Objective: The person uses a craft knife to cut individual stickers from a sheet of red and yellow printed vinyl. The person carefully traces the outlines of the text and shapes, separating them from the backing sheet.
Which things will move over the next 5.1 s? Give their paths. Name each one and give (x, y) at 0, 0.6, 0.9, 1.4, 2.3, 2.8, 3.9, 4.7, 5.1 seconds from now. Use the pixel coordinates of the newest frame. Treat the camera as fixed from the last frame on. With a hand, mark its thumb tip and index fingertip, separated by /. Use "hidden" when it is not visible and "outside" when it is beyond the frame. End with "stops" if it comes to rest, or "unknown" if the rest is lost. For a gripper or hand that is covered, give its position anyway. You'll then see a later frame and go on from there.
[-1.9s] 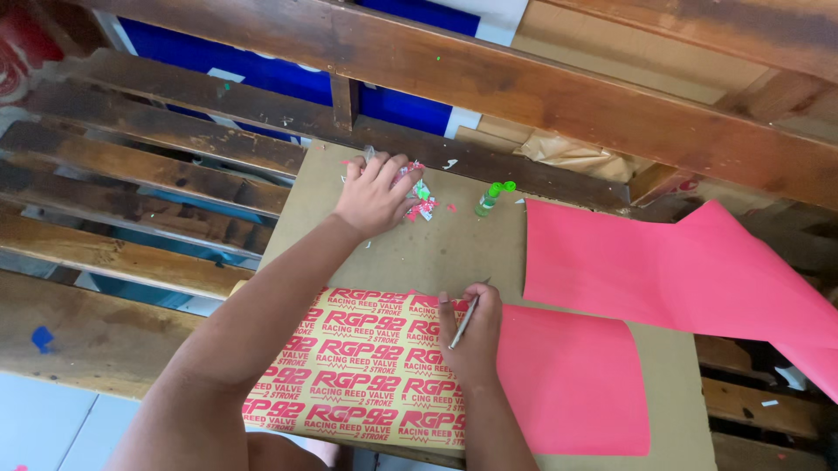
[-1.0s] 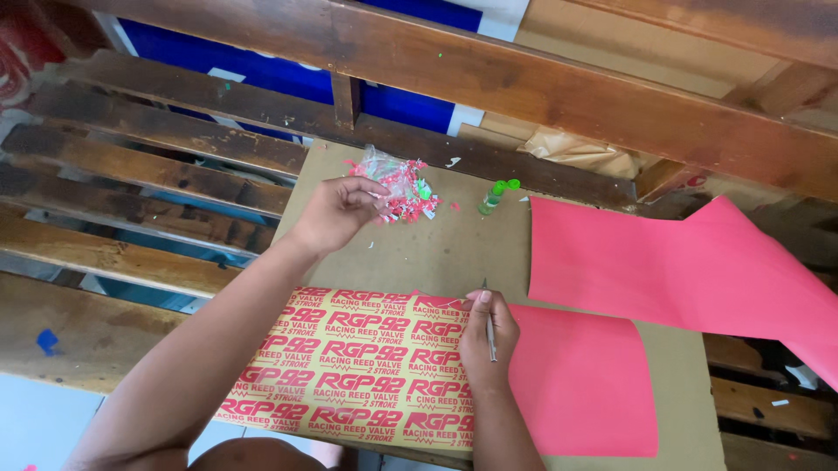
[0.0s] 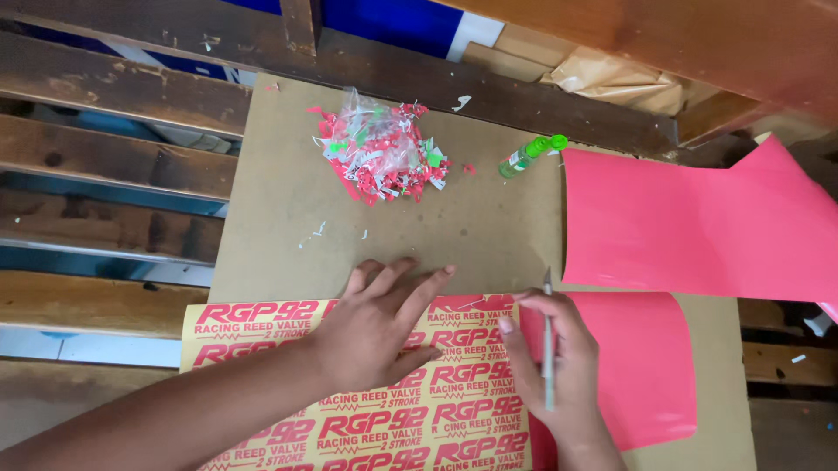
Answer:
silver craft knife: (549, 347) (525, 330) (513, 330) (511, 329) (505, 330) (447, 374) (440, 371) (446, 368) (452, 362)
left hand: (440, 352)/(444, 271) (427, 333)/(453, 262) (409, 338)/(454, 270) (424, 291)/(424, 281) (410, 282)/(415, 297) (422, 280)/(436, 277) (432, 284)/(444, 266) (393, 291)/(442, 272) (405, 296)/(444, 270)
right hand: (505, 322)/(515, 303) (491, 310)/(498, 295) (459, 346)/(487, 302) (460, 342)/(488, 298) (453, 345)/(482, 305) (428, 364)/(430, 355) (421, 358)/(426, 353) (422, 363)/(431, 351) (428, 356)/(439, 345)

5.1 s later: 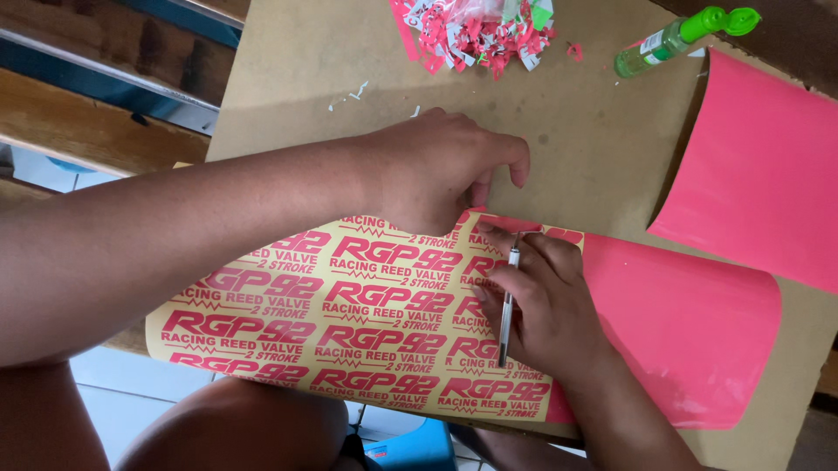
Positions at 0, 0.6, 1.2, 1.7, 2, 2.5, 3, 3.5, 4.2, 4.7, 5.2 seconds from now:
silver craft knife: (508, 300) (505, 299) (506, 299) (509, 299) (522, 303) (551, 298) (503, 324) (516, 313) (515, 304) (515, 298) (531, 302)
left hand: (458, 213)/(514, 185) (453, 205)/(516, 190) (452, 201)/(528, 186) (455, 202)/(531, 182) (473, 190)/(522, 202) (463, 207)/(528, 216) (469, 221)/(469, 233) (483, 213)/(476, 230) (470, 197)/(462, 209) (489, 195)/(478, 200) (505, 196)/(506, 202)
right hand: (478, 288)/(495, 278) (477, 287)/(491, 278) (478, 287)/(492, 276) (475, 288)/(493, 274) (477, 296)/(512, 277) (493, 285)/(550, 265) (477, 294)/(502, 296) (464, 323)/(515, 291) (484, 289)/(506, 288) (485, 284)/(503, 280) (498, 290)/(517, 271)

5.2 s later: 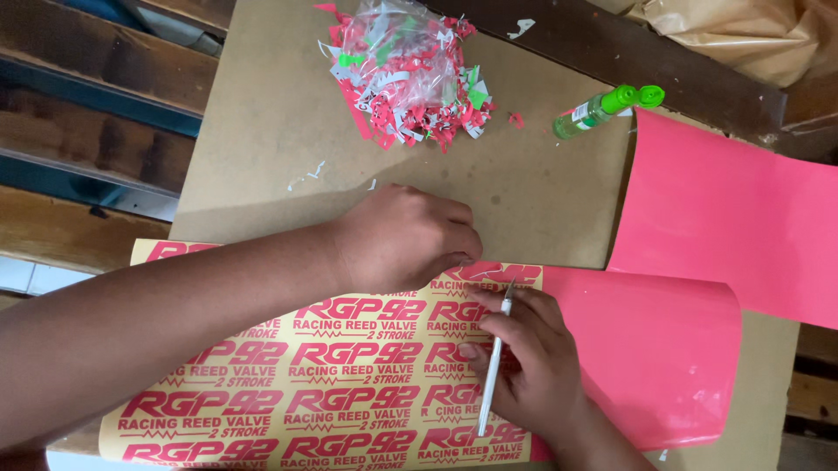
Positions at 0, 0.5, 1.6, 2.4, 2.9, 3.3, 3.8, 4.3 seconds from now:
silver craft knife: (496, 358) (480, 355) (546, 331) (522, 322) (562, 357) (557, 359) (548, 345) (546, 342)
left hand: (465, 254)/(467, 259) (463, 242)/(454, 257) (443, 259)/(470, 258) (472, 267)/(469, 275) (465, 261)/(470, 266) (474, 263)/(469, 266) (465, 263)/(465, 269) (468, 259)/(465, 267)
right hand: (464, 348)/(481, 328) (444, 350)/(471, 333) (504, 318)/(555, 293) (480, 319)/(529, 290) (550, 322)/(543, 308) (529, 326)/(540, 316) (510, 309)/(519, 313) (509, 307)/(516, 309)

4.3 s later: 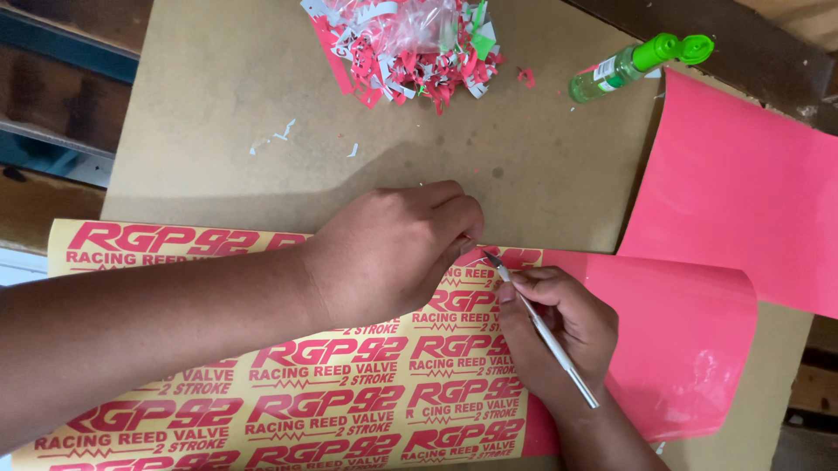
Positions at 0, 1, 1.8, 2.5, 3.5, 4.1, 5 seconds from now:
silver craft knife: (545, 331) (567, 336) (619, 312) (561, 307) (570, 306) (574, 310) (600, 303)
left hand: (461, 236)/(457, 246) (458, 245)/(455, 252) (465, 273)/(464, 250) (469, 237)/(459, 254) (490, 258)/(467, 258) (478, 255)/(461, 267) (481, 267)/(482, 258)
right hand: (506, 290)/(513, 293) (530, 290)/(539, 298) (561, 285)/(608, 257) (526, 266)/(540, 256) (534, 260)/(552, 255) (539, 258)/(559, 256) (565, 267)/(594, 252)

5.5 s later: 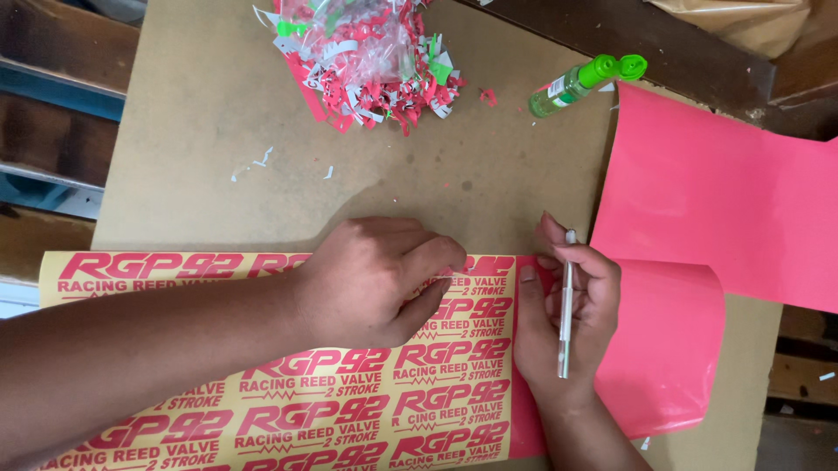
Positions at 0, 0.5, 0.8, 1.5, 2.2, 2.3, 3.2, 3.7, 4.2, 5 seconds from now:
silver craft knife: (567, 305) (532, 298) (526, 296) (519, 296) (519, 298) (519, 297) (523, 301) (540, 299) (549, 296) (527, 296)
left hand: (440, 274)/(452, 266) (437, 262)/(461, 251) (430, 258)/(468, 242) (431, 258)/(475, 238) (419, 266)/(484, 245) (420, 272)/(483, 247) (402, 238)/(439, 171) (459, 256)/(568, 195) (480, 257)/(531, 211) (465, 255)/(534, 191)
right hand: (530, 271)/(561, 253) (500, 275)/(519, 250) (494, 275)/(511, 250) (481, 277)/(503, 252) (481, 278)/(501, 253) (483, 276)/(499, 253) (484, 282)/(505, 252) (511, 277)/(531, 248) (508, 278)/(538, 246) (494, 277)/(516, 250)

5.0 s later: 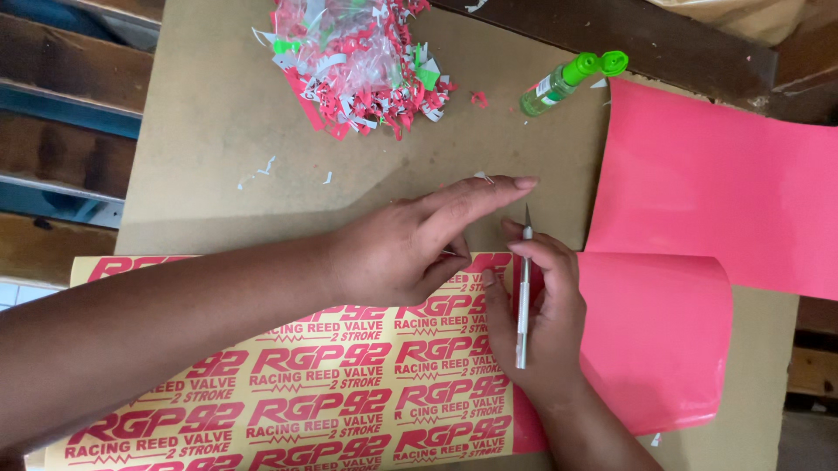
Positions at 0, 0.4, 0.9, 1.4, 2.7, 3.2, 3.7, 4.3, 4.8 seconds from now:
silver craft knife: (524, 292) (552, 331) (545, 345) (550, 343) (550, 338) (555, 338) (551, 336) (564, 327) (547, 334)
left hand: (461, 254)/(521, 188) (453, 251)/(519, 182) (453, 251)/(521, 192) (461, 256)/(520, 191) (450, 250)/(521, 193) (466, 251)/(521, 192) (460, 250)/(519, 189) (449, 252)/(519, 181) (453, 255)/(507, 162)
right hand: (491, 274)/(511, 247) (515, 296)/(516, 287) (502, 300)/(513, 315) (511, 298)/(518, 312) (511, 295)/(521, 313) (512, 293)/(526, 310) (509, 291)/(521, 309) (528, 279)/(534, 283) (508, 283)/(511, 278)

